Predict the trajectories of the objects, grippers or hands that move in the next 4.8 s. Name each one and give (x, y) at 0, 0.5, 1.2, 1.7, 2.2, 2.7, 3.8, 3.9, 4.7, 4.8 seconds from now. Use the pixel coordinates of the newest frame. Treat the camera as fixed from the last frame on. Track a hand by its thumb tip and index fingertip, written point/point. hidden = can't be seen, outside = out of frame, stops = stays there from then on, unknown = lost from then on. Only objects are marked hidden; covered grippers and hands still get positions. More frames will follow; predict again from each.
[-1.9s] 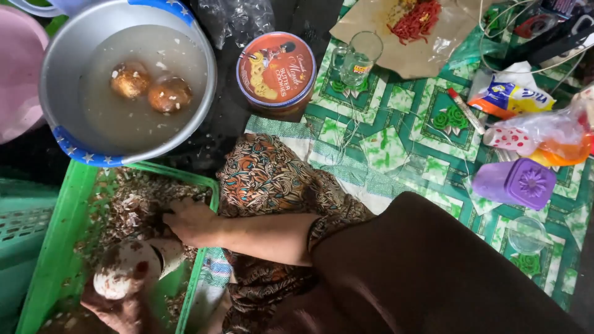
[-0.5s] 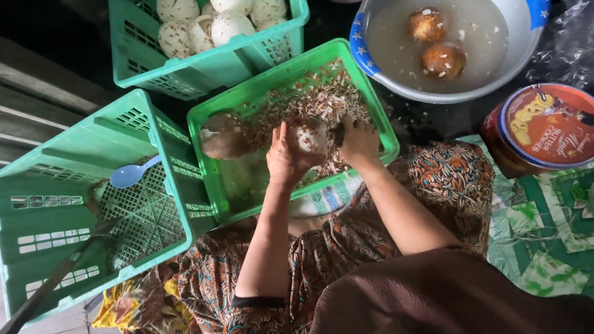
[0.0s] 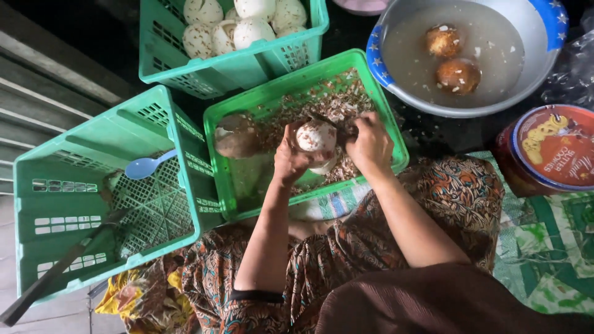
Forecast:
white peeled coconut: (316, 138) (317, 144) (315, 152) (318, 153) (318, 155) (316, 158) (319, 154) (315, 160) (316, 152) (319, 150)
dark metal peeler: (351, 132) (330, 110) (310, 124) (328, 118) (318, 135) (308, 154) (318, 112) (304, 137) hidden hidden
left hand: (332, 154)/(305, 124) (337, 164)/(310, 124) (331, 163)/(310, 132) (329, 173)/(306, 123) (337, 176)/(304, 134) (327, 168)/(311, 133) (337, 176)/(308, 135) (330, 173)/(307, 140) (328, 163)/(304, 133) (333, 171)/(305, 129)
right hand: (353, 138)/(354, 126) (328, 128)/(330, 121) (317, 139)/(319, 133) (329, 131)/(324, 130) (321, 138)/(324, 137) (314, 158)/(309, 149) (319, 125)/(319, 126) (304, 148)/(306, 138) (324, 144)/(321, 139) (322, 147)/(322, 139)

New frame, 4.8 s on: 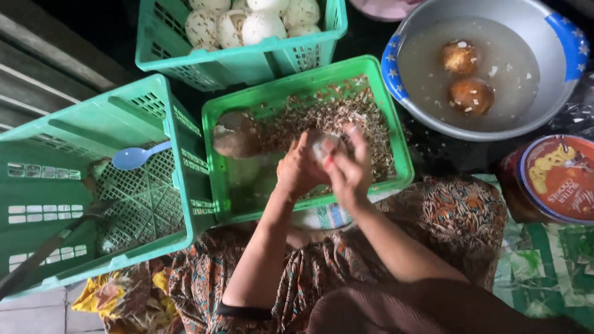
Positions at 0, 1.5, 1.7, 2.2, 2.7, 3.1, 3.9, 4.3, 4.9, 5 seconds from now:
dark metal peeler: hidden (337, 114) (341, 114) (340, 118) (345, 119) (304, 165) hidden hidden (341, 114) (339, 116)
left hand: (334, 178)/(309, 132) (338, 180)/(315, 134) (339, 179)/(316, 135) (341, 178)/(323, 131) (337, 183)/(328, 142) (336, 172)/(318, 133) (339, 180)/(318, 135) (342, 182)/(318, 136) (341, 185)/(320, 130) (341, 181)/(315, 133)
right hand: (326, 152)/(327, 145) (331, 127)/(327, 125) (339, 125)/(333, 121) (338, 134)/(335, 131) (344, 133)/(340, 131) (313, 171)/(311, 157) (330, 128)/(332, 120) (323, 118)/(327, 121) (341, 125)/(335, 124) (332, 146)/(330, 142)

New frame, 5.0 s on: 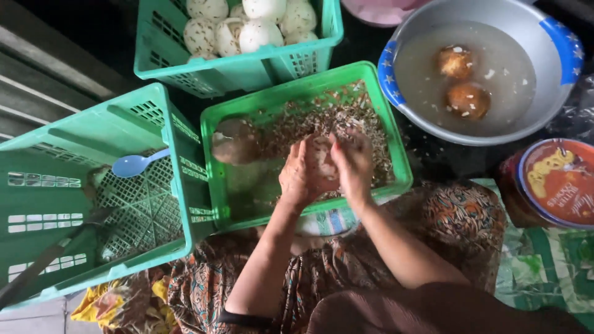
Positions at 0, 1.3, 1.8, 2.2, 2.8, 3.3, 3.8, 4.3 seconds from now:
dark metal peeler: (335, 121) (302, 166) (307, 149) (311, 137) (315, 152) (321, 136) (326, 121) (337, 121)
right hand: (328, 150)/(326, 146) (310, 174)/(308, 159) (327, 132)/(342, 125) (317, 153)/(317, 155) (318, 160)/(324, 151) (321, 142)/(322, 137) (326, 134)/(330, 137) (330, 126)/(336, 128)

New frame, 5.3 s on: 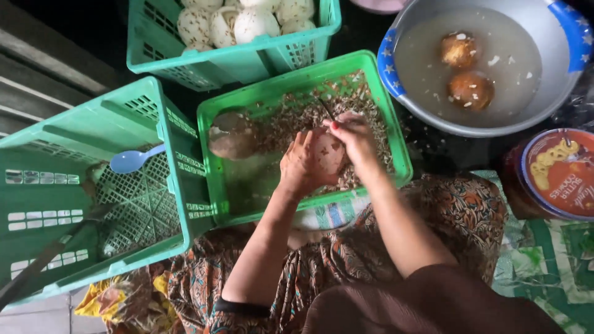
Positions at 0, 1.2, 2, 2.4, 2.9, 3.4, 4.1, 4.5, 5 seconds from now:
dark metal peeler: (327, 110) hidden (332, 118) (331, 119) (325, 119) (319, 119) (333, 113) (340, 110) hidden
left hand: (339, 180)/(322, 128) (327, 157)/(319, 122) (337, 175)/(319, 128) (337, 176)/(319, 129) (331, 173)/(308, 127) (332, 179)/(320, 126) (337, 167)/(312, 124) (344, 175)/(317, 129) (338, 176)/(314, 129)
right hand: (324, 125)/(323, 122) (316, 150)/(317, 149) (313, 120)/(314, 122) (331, 123)/(333, 125) (318, 142)/(319, 140) (319, 130)/(321, 128) (324, 130)/(321, 130) (334, 117)/(330, 125) (323, 130)/(323, 140)

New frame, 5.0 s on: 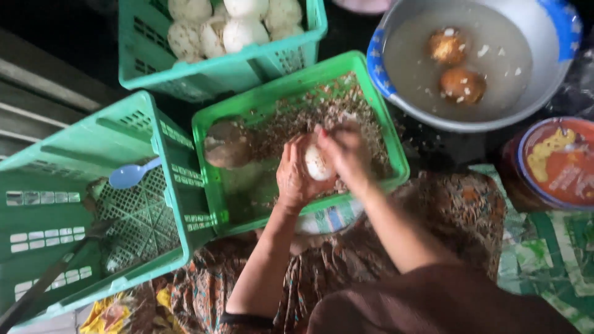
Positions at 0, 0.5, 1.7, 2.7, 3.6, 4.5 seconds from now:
white peeled coconut: (317, 161) (303, 151) (424, 77) (423, 84) (429, 80) (443, 75)
left hand: (336, 179)/(309, 134) (329, 167)/(289, 130) (414, 51)/(415, 43) (404, 59)/(403, 58) (392, 61)/(402, 66) (408, 55)/(406, 49)
right hand: (317, 134)/(319, 144) (339, 138)/(332, 115) (443, 74)/(460, 52) (446, 86)/(454, 77) (431, 90)/(459, 55) (440, 70)/(469, 54)

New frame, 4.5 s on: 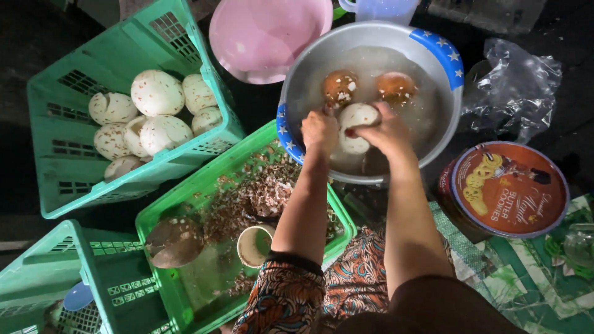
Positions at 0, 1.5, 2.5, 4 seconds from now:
white peeled coconut: (357, 128) (202, 101) stops
left hand: (328, 115)/(326, 109) (215, 136)/(190, 112) (161, 260)/(148, 251) (355, 108)/(332, 75)
right hand: (344, 131)/(368, 108) (365, 107)/(355, 101) (316, 199)/(310, 186) (316, 184)/(315, 181)

